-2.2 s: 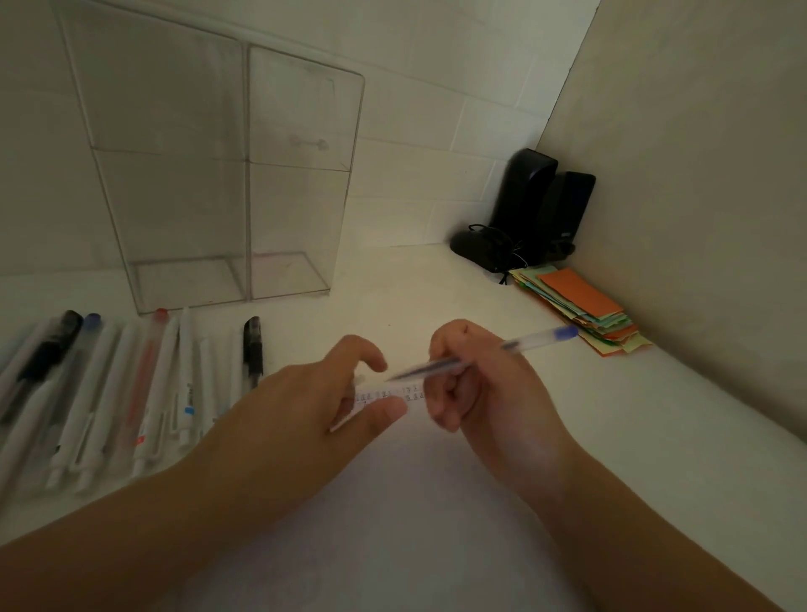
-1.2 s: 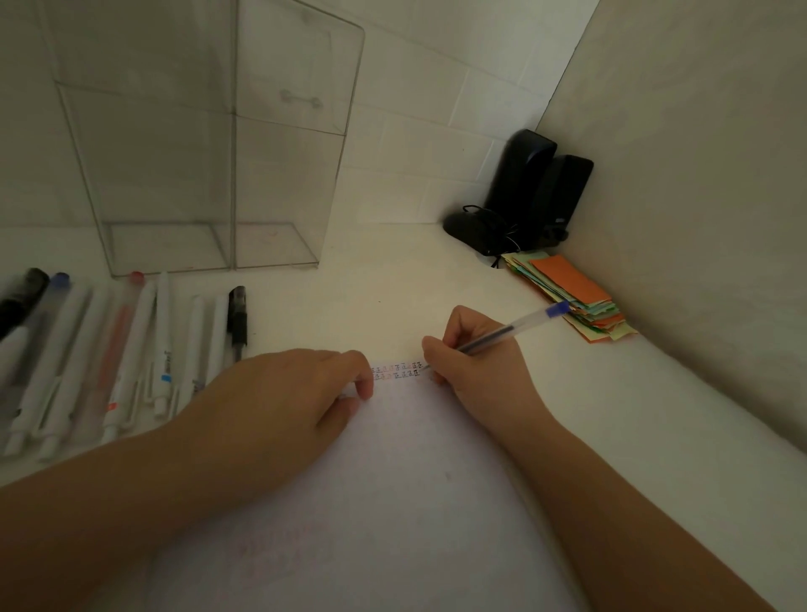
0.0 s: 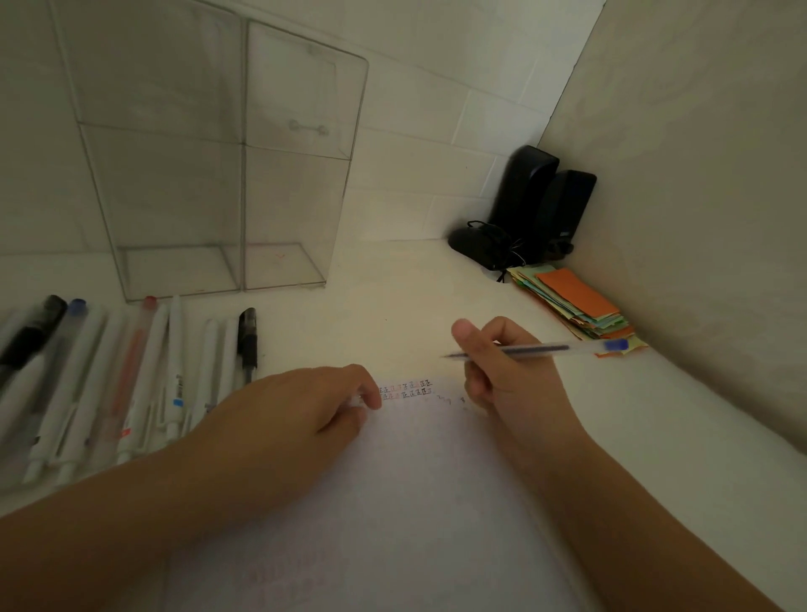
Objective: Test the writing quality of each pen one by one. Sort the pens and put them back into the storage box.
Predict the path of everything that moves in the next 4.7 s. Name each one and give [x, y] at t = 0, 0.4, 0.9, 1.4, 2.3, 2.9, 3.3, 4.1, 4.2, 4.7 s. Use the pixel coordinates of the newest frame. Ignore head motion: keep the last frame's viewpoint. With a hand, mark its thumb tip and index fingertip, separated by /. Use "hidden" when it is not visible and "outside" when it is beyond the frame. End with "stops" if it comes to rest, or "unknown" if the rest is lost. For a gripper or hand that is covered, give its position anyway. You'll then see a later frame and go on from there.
clear pen with blue end: [536, 350] [455, 379] [443, 385] [434, 386] [414, 366] [264, 341] [269, 381] [322, 335] [329, 330] [365, 388]
black capped gel pen: [19, 353] [19, 353] [19, 353] [19, 353] [19, 353] [19, 353] [19, 353] [188, 328] [203, 325] [215, 402]
black capped gel pen: [248, 360] [248, 360] [248, 360] [248, 360] [248, 360] [248, 360] [248, 360] [307, 330] [317, 323] [351, 376]
clear red pen: [131, 366] [131, 366] [131, 366] [131, 366] [131, 366] [131, 366] [169, 362] [239, 356] [250, 344] [270, 373]
bunch of white pens: [15, 397] [15, 397] [15, 397] [15, 397] [15, 397] [15, 397] [15, 397] [187, 458] [194, 335] [190, 404]
left hand: [369, 381]/[396, 383] [383, 399]/[405, 368] [388, 405]/[396, 381] [405, 391]/[420, 338] [386, 379]/[411, 350] [308, 352]/[297, 355] [268, 311]/[270, 310] [227, 448]/[275, 347] [244, 429]/[288, 347] [159, 214]/[150, 181]
right hand: [455, 320]/[476, 356] [419, 344]/[411, 389] [402, 347]/[415, 396] [426, 337]/[410, 394] [427, 328]/[412, 353] [410, 351]/[395, 353] [342, 437]/[340, 402] [234, 416]/[256, 321] [238, 416]/[255, 325] [282, 256]/[304, 180]

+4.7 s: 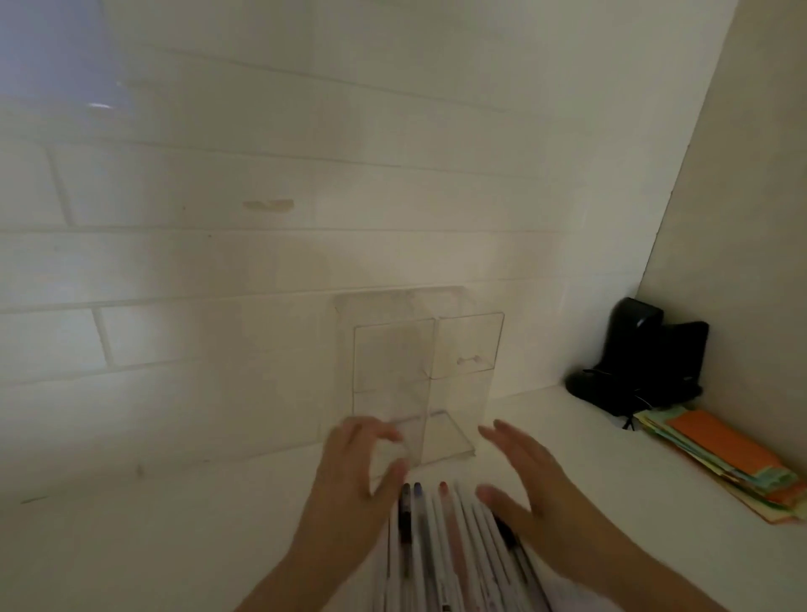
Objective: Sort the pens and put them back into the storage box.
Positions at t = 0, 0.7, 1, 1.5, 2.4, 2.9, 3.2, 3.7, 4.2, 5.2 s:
bunch of white pens: [388, 562] [388, 562] [388, 562] [388, 562] [388, 562] [388, 562] [381, 580] [388, 585] stops
clear lidded storage box: [388, 382] [392, 396] [391, 398] [393, 387] [396, 392] [398, 402] [398, 402] [398, 402] [397, 402] [390, 409]
clear lidded storage box: [459, 375] [472, 390] [474, 389] [470, 389] [483, 390] [483, 402] stops
left hand: [406, 453]/[399, 432] [389, 394]/[360, 342] [387, 385]/[359, 341] [371, 288]/[366, 300] [364, 326]/[353, 297] outside/[409, 585] outside/[407, 598] [407, 595]/[405, 526] [400, 461]/[369, 391] [384, 489]/[336, 407]
right hand: [475, 472]/[479, 410] [483, 383]/[501, 349] [498, 367]/[510, 334] [526, 284]/[518, 287] [513, 311]/[519, 303] outside outside [432, 387]/[444, 312] [401, 384]/[405, 305] [419, 260]/[424, 204]

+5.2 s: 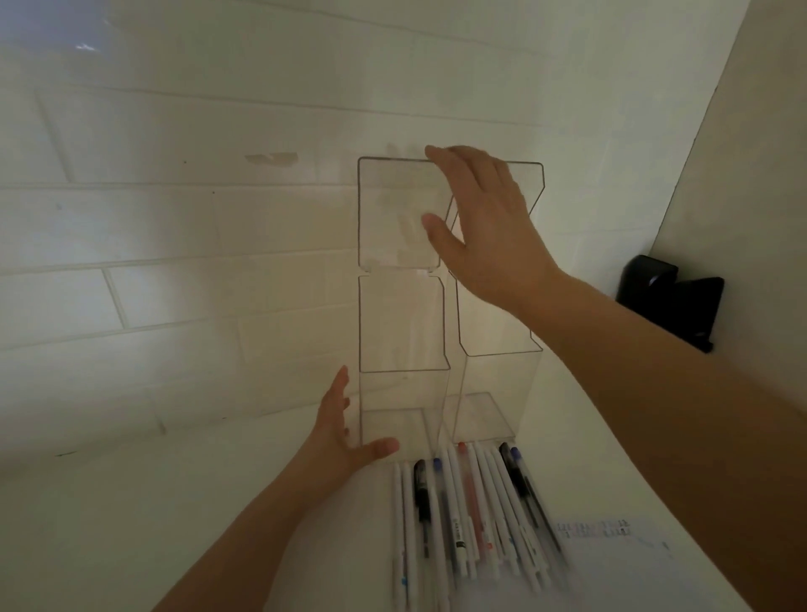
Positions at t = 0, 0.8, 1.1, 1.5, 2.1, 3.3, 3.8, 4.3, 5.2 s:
clear pen with blue end: [444, 515] [444, 515] [444, 515] [444, 515] hidden [491, 485] [514, 516] stops
black capped gel pen: [425, 534] [425, 534] [425, 534] [415, 553] [401, 582] stops
bunch of white pens: [403, 536] [404, 550] [406, 551] [403, 573] [440, 551] [410, 413] [372, 350] [400, 323] [404, 415]
bunch of white pens: [460, 517] [460, 517] [460, 517] [519, 482] [475, 518] [508, 415] [520, 353] [441, 342] [411, 415]
left hand: [398, 443]/[348, 367] [404, 547]/[405, 555] [402, 566]/[405, 566] [386, 578]/[418, 565] [428, 516]/[457, 519] [436, 430]/[457, 442] [402, 353]/[413, 350] [433, 311]/[435, 308] [510, 544]/[530, 543]
right hand: [431, 213]/[435, 153] [462, 604]/[449, 608] outside [517, 488]/[494, 491] [492, 543]/[466, 543] [503, 422]/[503, 417] [523, 338]/[520, 334] [432, 320]/[444, 311] [548, 511]/[517, 498]

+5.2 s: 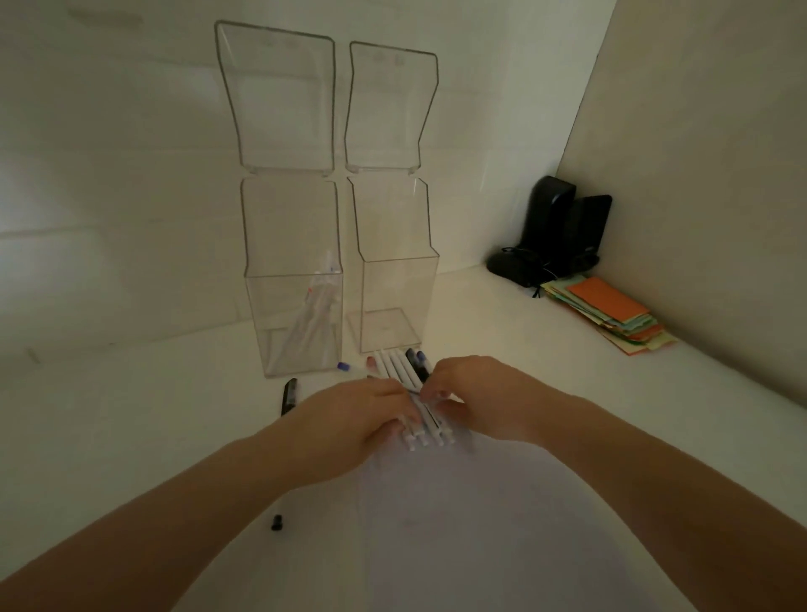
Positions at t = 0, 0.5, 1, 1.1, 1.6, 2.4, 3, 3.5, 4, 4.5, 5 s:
clear pen with blue end: [426, 363] [426, 363] [426, 363] [426, 363] [426, 363] [426, 363] [426, 363] [426, 363] [455, 320] [395, 301] [395, 308]
clear pen with blue end: [391, 385] [391, 385] [391, 385] [391, 385] [391, 385] [330, 363] [445, 413] [412, 254] [395, 301] stops
black capped gel pen: [285, 416] [285, 416] [285, 416] [285, 416] [285, 416] [279, 449] [377, 430] [381, 276] [373, 302] stops
black capped gel pen: [419, 368] [419, 368] [419, 368] [419, 368] [419, 368] [420, 383] [420, 388] [407, 263] [394, 312] stops
clear red pen: [373, 367] [373, 367] [373, 367] [373, 367] [373, 367] [373, 367] [369, 426] [395, 252] [383, 304] [383, 304] hidden
bunch of white pens: [401, 401] [394, 418] [389, 429] [387, 432] [242, 191] [300, 316] [300, 316] [300, 316] [300, 316] [300, 316] [308, 315]
bunch of white pens: [426, 410] [431, 418] [428, 415] [424, 421] [430, 192] [317, 320] [317, 320] [317, 320] [317, 320] [317, 320] [324, 319]
left hand: [396, 420]/[418, 420] [372, 434]/[402, 427] [391, 426]/[407, 437] [379, 435]/[408, 436] [245, 182]/[247, 168] [267, 413]/[303, 415] [357, 402]/[362, 414] [401, 230]/[402, 220] [376, 359]/[395, 357] [239, 84]/[218, 52] [276, 247]/[235, 182]
right hand: [438, 395]/[413, 389] [448, 404]/[422, 397] [432, 413]/[412, 409] [432, 427]/[407, 417] [434, 166]/[431, 164] [364, 346]/[345, 337] [466, 432]/[429, 405] [409, 224]/[409, 213] [427, 287]/[410, 269] [435, 135]/[431, 118] [435, 189]/[438, 168]

